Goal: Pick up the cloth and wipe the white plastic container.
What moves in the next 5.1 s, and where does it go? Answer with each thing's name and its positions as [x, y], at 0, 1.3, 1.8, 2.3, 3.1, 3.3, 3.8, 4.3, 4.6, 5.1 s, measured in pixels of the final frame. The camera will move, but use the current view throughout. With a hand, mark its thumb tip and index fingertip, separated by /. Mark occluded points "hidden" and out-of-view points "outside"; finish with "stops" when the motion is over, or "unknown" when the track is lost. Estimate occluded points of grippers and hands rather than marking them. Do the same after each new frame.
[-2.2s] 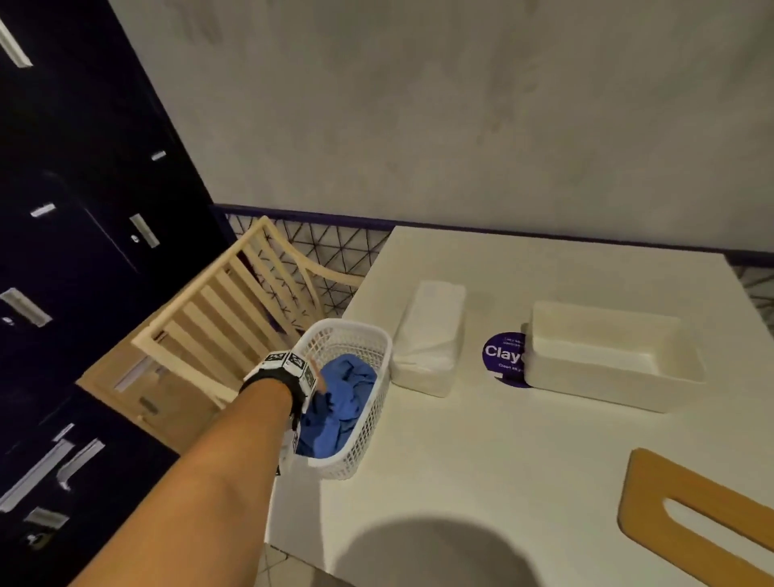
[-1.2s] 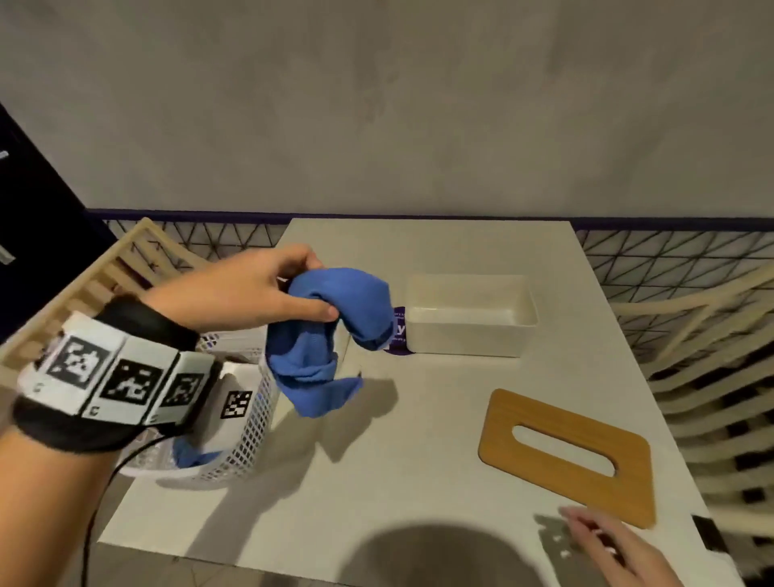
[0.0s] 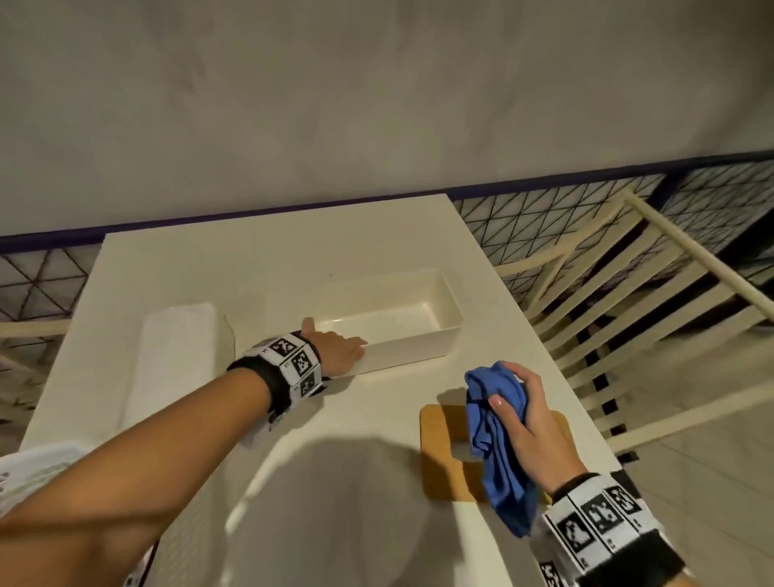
blue cloth: [498, 438] [380, 373] [367, 387] [338, 364] [355, 303] [334, 343] [340, 308] [334, 289] [334, 277] [334, 342]
white plastic container: [385, 322] [369, 294] [370, 299] [339, 292] [341, 314] [345, 290] [331, 322] [332, 338] [333, 342] [328, 313]
left hand: [359, 342]/[362, 343] [330, 310]/[344, 332] [332, 310]/[376, 342] [301, 304]/[350, 330] [269, 290]/[312, 308] [274, 297]/[325, 305] [273, 309]/[303, 314] [271, 331]/[294, 334] [284, 320]/[303, 345] [276, 312]/[305, 342]
right hand: [491, 392]/[495, 365] [395, 394]/[369, 380] [381, 405]/[343, 395] [343, 388]/[309, 366] [361, 315]/[334, 292] [347, 365]/[312, 341] [342, 306]/[317, 265] [339, 286]/[316, 245] [345, 274]/[319, 231] [340, 338]/[305, 315]

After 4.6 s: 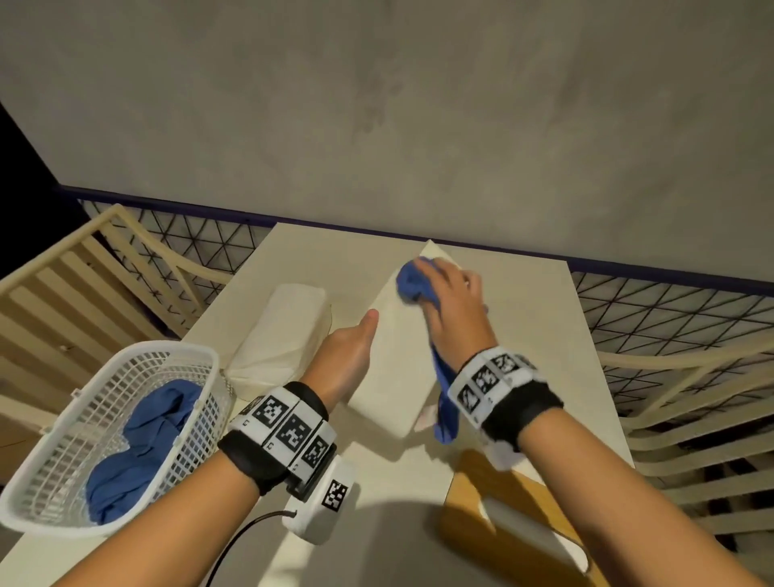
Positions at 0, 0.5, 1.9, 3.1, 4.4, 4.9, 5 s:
blue cloth: [420, 290] [401, 342] [497, 362] [415, 322] [400, 315] [397, 272] [395, 269]
white plastic container: [402, 345] [405, 318] [445, 325] [426, 343] [416, 297] [391, 321] [387, 322]
left hand: [369, 310]/[377, 338] [365, 301]/[379, 334] [407, 326]/[388, 365] [386, 255]/[441, 297] [376, 262]/[416, 291] [375, 266]/[399, 284] [368, 264]/[393, 282]
right hand: [429, 291]/[419, 251] [406, 339]/[386, 312] [497, 285]/[497, 298] [422, 333]/[395, 307] [393, 339]/[370, 314] [401, 269]/[386, 237] [401, 263]/[385, 234]

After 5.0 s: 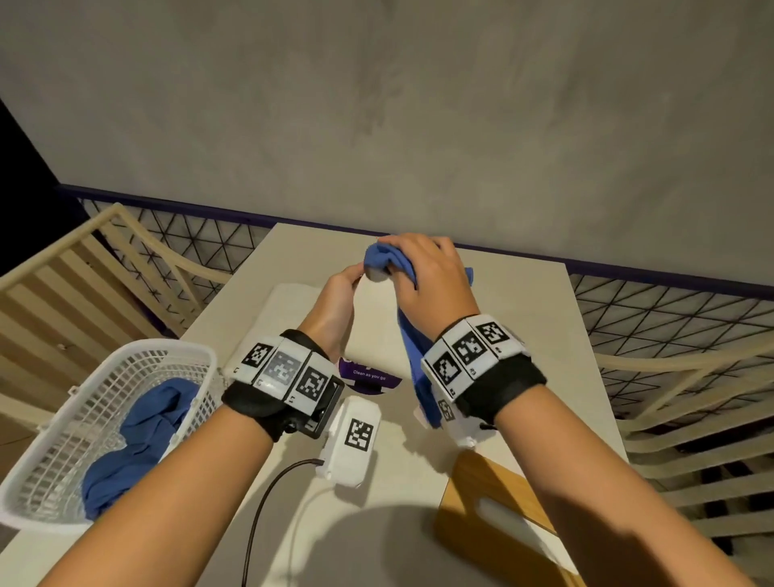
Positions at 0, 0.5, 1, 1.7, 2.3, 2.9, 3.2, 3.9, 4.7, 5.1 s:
blue cloth: [393, 269] [386, 324] [434, 329] [397, 325] [486, 342] [471, 369] [452, 355] [430, 310] [419, 315] [435, 359]
white plastic container: [385, 321] [406, 300] [399, 319] [398, 289] [433, 374] [413, 308] [407, 307] [447, 272] [436, 276] [430, 284]
left hand: [366, 263]/[391, 282] [370, 270]/[403, 299] [374, 267]/[406, 284] [358, 253]/[396, 272] [380, 286]/[433, 322] [388, 342]/[408, 318] [366, 271]/[413, 289] [404, 285]/[436, 295] [394, 276]/[429, 290] [393, 276]/[434, 288]
right hand: [398, 263]/[383, 234] [393, 331]/[364, 303] [434, 278]/[425, 246] [400, 350]/[369, 335] [466, 301]/[461, 274] [453, 338]/[459, 305] [437, 348]/[433, 317] [437, 318]/[414, 288] [424, 317]/[404, 296] [431, 377]/[401, 365]

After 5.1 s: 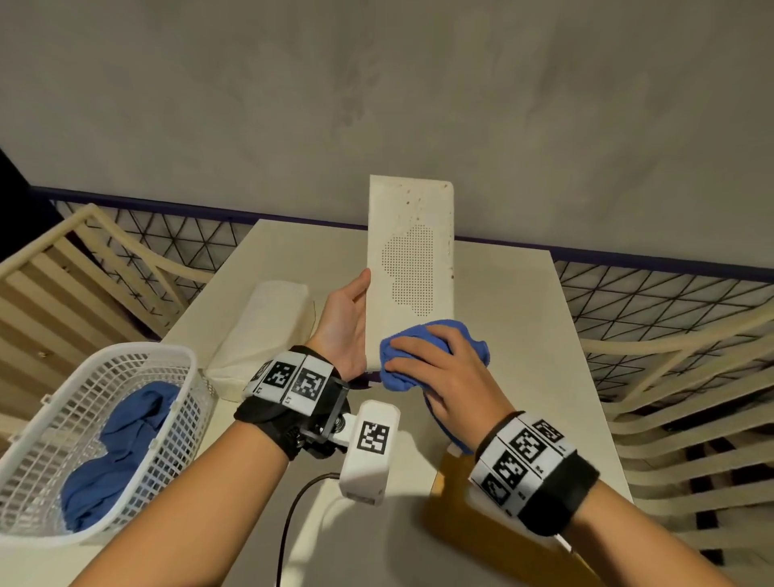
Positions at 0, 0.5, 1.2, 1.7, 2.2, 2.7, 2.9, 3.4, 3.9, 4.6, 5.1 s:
blue cloth: [417, 351] [429, 329] [457, 266] [421, 283] [389, 308] [434, 310] [482, 298] [435, 303] [415, 311] [442, 313] [456, 353]
white plastic container: [410, 276] [409, 274] [402, 310] [397, 332] [401, 299] [403, 303] [413, 318] [411, 362] [393, 341] [399, 320] [396, 319]
left hand: [372, 269]/[414, 280] [372, 266]/[411, 279] [368, 289]/[398, 295] [358, 282]/[401, 308] [348, 266]/[393, 293] [367, 272]/[406, 287] [375, 288]/[405, 310] [373, 245]/[439, 279] [339, 239]/[410, 266] [334, 223]/[373, 267] [346, 244]/[406, 279]
right hand: [414, 370]/[383, 359] [441, 341]/[413, 320] [461, 263]/[447, 230] [426, 283]/[413, 243] [392, 342]/[371, 310] [435, 260]/[418, 226] [484, 224]/[480, 217] [429, 299]/[429, 264] [412, 301]/[401, 267] [441, 278]/[439, 240] [449, 311]/[443, 282]

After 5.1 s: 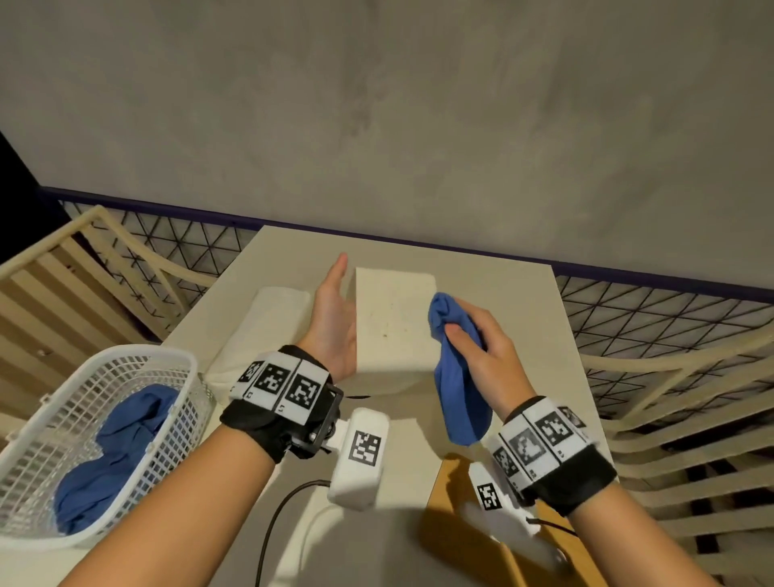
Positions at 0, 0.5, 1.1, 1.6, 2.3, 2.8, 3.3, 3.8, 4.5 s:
blue cloth: [456, 366] [397, 348] [396, 346] [413, 344] [394, 300] [370, 346] [434, 340] [383, 382] [441, 398]
white plastic container: [397, 329] [406, 324] [410, 320] [389, 341] [380, 356] [381, 315] [365, 329] [333, 315] [367, 313]
left hand: [350, 254]/[408, 290] [376, 283]/[429, 319] [382, 275]/[421, 316] [363, 272]/[400, 292] [375, 285]/[397, 300] [348, 264]/[379, 307] [323, 272]/[355, 301] [279, 261]/[318, 278] [332, 254]/[349, 271]
right hand: [450, 323]/[445, 294] [401, 357]/[386, 329] [410, 360]/[380, 341] [418, 292]/[403, 259] [396, 302]/[381, 271] [371, 378]/[354, 343] [429, 297]/[425, 305] [403, 316]/[400, 291] [458, 357]/[455, 342]

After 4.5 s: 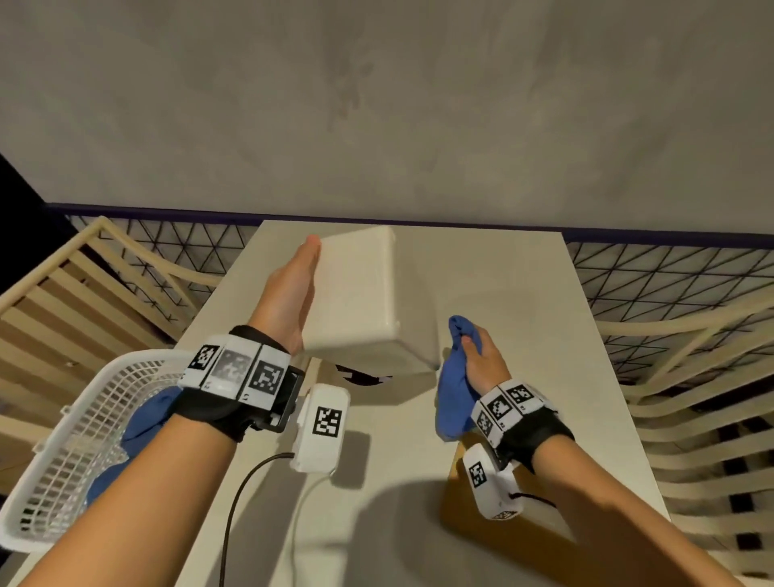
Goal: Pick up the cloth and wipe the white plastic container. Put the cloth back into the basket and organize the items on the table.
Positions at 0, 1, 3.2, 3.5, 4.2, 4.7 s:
blue cloth: [456, 378] [579, 407] hidden [138, 437] stops
white plastic container: [369, 300] [413, 329] [423, 333] stops
left hand: [324, 243]/[343, 259] [499, 326]/[479, 319] unknown
right hand: [466, 336]/[463, 322] [593, 362]/[588, 353] unknown

